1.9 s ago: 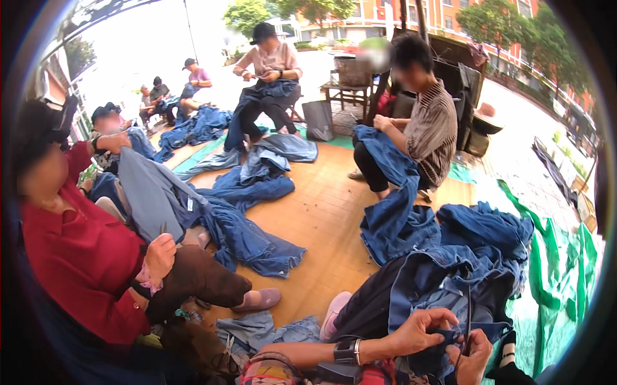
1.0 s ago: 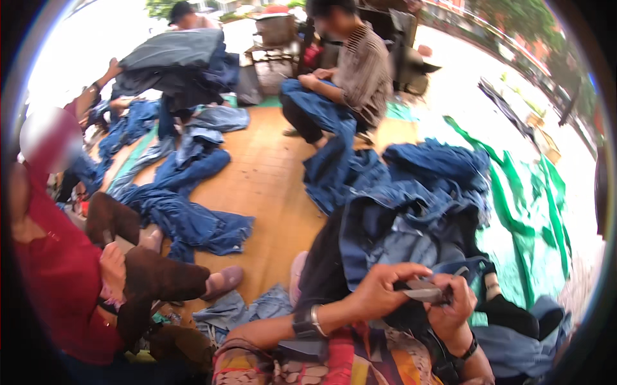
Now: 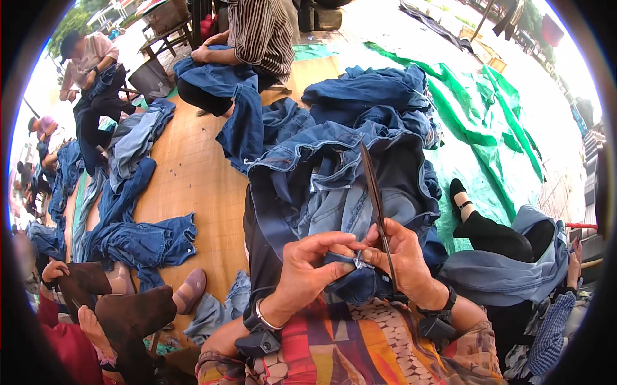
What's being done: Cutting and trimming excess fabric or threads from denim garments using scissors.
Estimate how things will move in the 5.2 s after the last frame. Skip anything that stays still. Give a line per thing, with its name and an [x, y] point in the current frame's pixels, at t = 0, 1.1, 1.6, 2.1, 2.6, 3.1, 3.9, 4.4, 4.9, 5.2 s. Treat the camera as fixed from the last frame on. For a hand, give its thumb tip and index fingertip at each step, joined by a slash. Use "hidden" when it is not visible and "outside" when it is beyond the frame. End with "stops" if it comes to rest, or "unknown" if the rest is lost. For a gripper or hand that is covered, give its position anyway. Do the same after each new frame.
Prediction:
large metal scissors: [379, 214] [369, 224] [374, 239] [370, 238] [374, 238] [380, 237] [395, 207] [404, 250] [428, 211] [489, 135]
blue denim jeans: [347, 202] [342, 205] [341, 206] [341, 207] [341, 207] [343, 209] [340, 214] [338, 226] [340, 218] [380, 202]
left hand: [352, 268]/[356, 239] [341, 244]/[334, 219] [340, 243]/[334, 222] [342, 239]/[334, 224] [344, 243]/[335, 220] [343, 249]/[332, 220] [349, 243]/[342, 210] [291, 176]/[301, 171] [284, 252]/[292, 236] [305, 220]/[310, 218]
right hand: [361, 254]/[368, 241] [369, 264]/[386, 224] [378, 271]/[397, 234] [375, 271]/[395, 231] [377, 266]/[405, 236] [382, 269]/[405, 234] [387, 258]/[413, 227] [365, 296]/[382, 262] [401, 244]/[413, 229] [462, 160]/[475, 156]

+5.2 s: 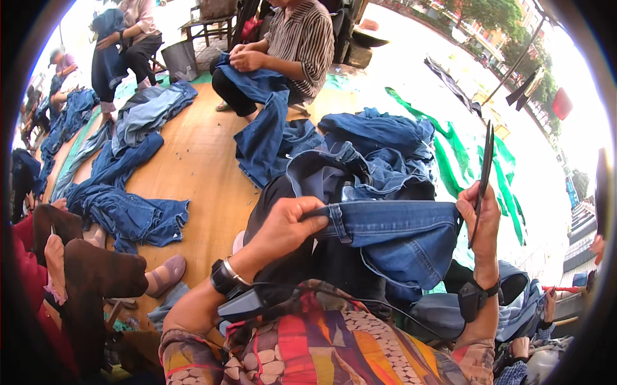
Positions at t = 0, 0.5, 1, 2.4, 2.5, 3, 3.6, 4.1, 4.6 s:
large metal scissors: [483, 183] [430, 155] [366, 231] [374, 239] [383, 239] [389, 223] [383, 220] [390, 227] [411, 218]
blue denim jeans: [390, 219] [390, 224] [394, 218] [380, 215] [373, 213] [366, 213] [361, 211] [348, 211] [346, 222]
left hand: [325, 222]/[330, 222] [341, 232]/[349, 231] [358, 246]/[359, 240] [350, 241]/[356, 233] [352, 242]/[358, 234] [365, 260]/[372, 250] [364, 261]/[368, 248] [362, 265]/[368, 252] [380, 269]/[381, 265]
right hand: [459, 199]/[470, 197] [429, 178]/[435, 170] [356, 266]/[377, 247] [377, 255]/[383, 245] [384, 250]/[387, 240] [382, 248]/[388, 235] [376, 248]/[383, 237] [380, 258]/[389, 244] [409, 249]/[411, 224]

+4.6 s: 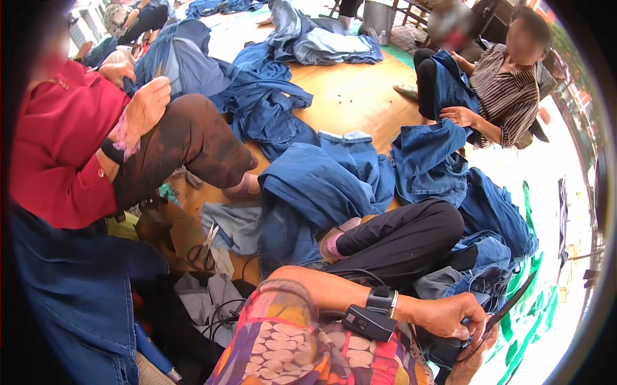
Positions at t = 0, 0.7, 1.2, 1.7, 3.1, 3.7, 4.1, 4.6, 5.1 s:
large metal scissors: [499, 316] [493, 313] [488, 314] [496, 311] [508, 293] [499, 311] [482, 313] stops
blue denim jeans: [468, 284] [481, 280] [491, 276] [494, 271] [483, 273] [490, 295] [491, 294] stops
left hand: [466, 338]/[470, 337] [470, 317]/[477, 311] [464, 320]/[473, 312] [466, 314]/[473, 307] [478, 302]/[484, 288] [476, 293]/[481, 279] stops
right hand: [484, 337]/[492, 319] [466, 325]/[486, 318] [478, 319]/[483, 321] [480, 312]/[487, 314] [491, 298]/[501, 293] [480, 331]/[493, 321] [467, 333]/[488, 322] stops

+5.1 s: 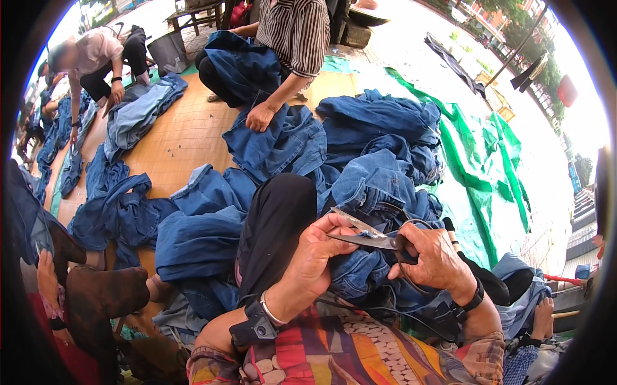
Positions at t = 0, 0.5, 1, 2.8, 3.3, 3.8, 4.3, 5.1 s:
large metal scissors: [388, 243] [388, 242] [387, 223] hidden [405, 163] [380, 216] [347, 221] [378, 226]
blue denim jeans: [376, 219] [377, 219] [390, 215] [547, 246] [381, 249] [378, 249] [376, 259] [382, 259]
left hand: [354, 244]/[349, 223] [354, 241]/[349, 221] [375, 244]/[377, 225] unknown
right hand: [385, 277]/[405, 244] [388, 275]/[410, 247] [377, 264]/[392, 239] unknown

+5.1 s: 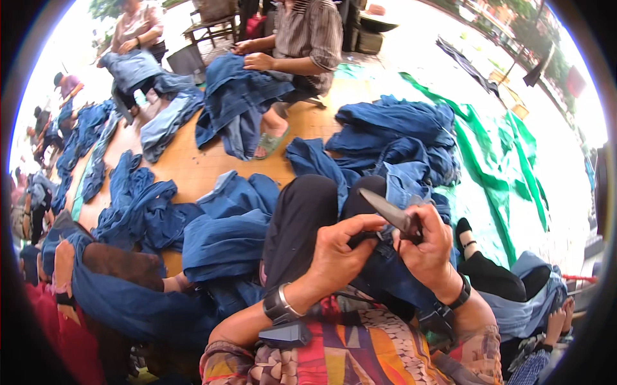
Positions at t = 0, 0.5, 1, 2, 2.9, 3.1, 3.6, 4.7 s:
large metal scissors: [399, 219] [389, 196] [410, 194] [386, 219] [399, 195] [393, 191] [388, 184] [408, 195]
blue denim jeans: [403, 250] [408, 253] [406, 251] [395, 245] [385, 246] [385, 257] [387, 257] [383, 243]
left hand: [373, 240]/[382, 221] [377, 251]/[381, 216] [376, 242]/[375, 205] [376, 241]/[375, 217] [380, 245]/[389, 214] [380, 248]/[392, 222] [383, 246]/[393, 226] [377, 234]/[381, 202]
right hand: [401, 236]/[404, 218] [388, 228]/[390, 212] [396, 224]/[398, 207] [392, 239]/[401, 225] [389, 230]/[400, 211] [390, 234]/[397, 210] [393, 225]/[398, 207] [394, 215]/[399, 200]

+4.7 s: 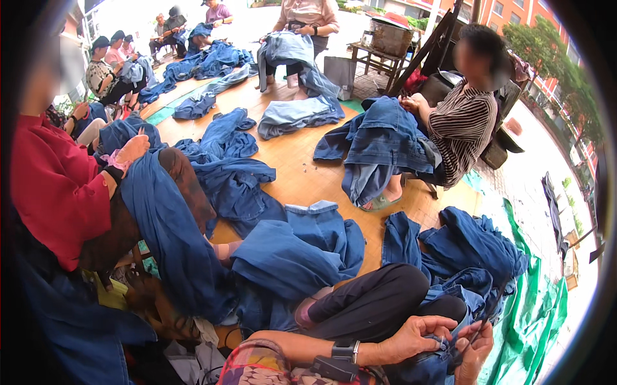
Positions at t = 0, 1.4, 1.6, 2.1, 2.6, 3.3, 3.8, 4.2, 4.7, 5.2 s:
large metal scissors: [480, 329] [464, 341] [450, 352] [456, 345] [457, 342] [457, 342] [458, 342] [485, 338] [461, 352] [457, 352]
blue denim jeans: [439, 354] [433, 367] [428, 372] [428, 370] [427, 369] [428, 368] [428, 368] [446, 365] stops
left hand: [439, 345]/[457, 322] [439, 351]/[451, 334] [439, 346]/[449, 331] [437, 345]/[446, 330] [436, 344]/[445, 330] [437, 345]/[446, 330] [436, 347]/[446, 333] [429, 345]/[437, 330] [433, 348]/[441, 331] [434, 350]/[443, 332]
right hand: [462, 338]/[472, 329] [451, 342]/[466, 340] [455, 342]/[462, 348] [455, 342]/[464, 341] [453, 345]/[464, 338] [452, 344]/[463, 338] [452, 345]/[462, 341] [464, 356]/[487, 341] [452, 372]/[477, 354] [449, 372]/[475, 354]

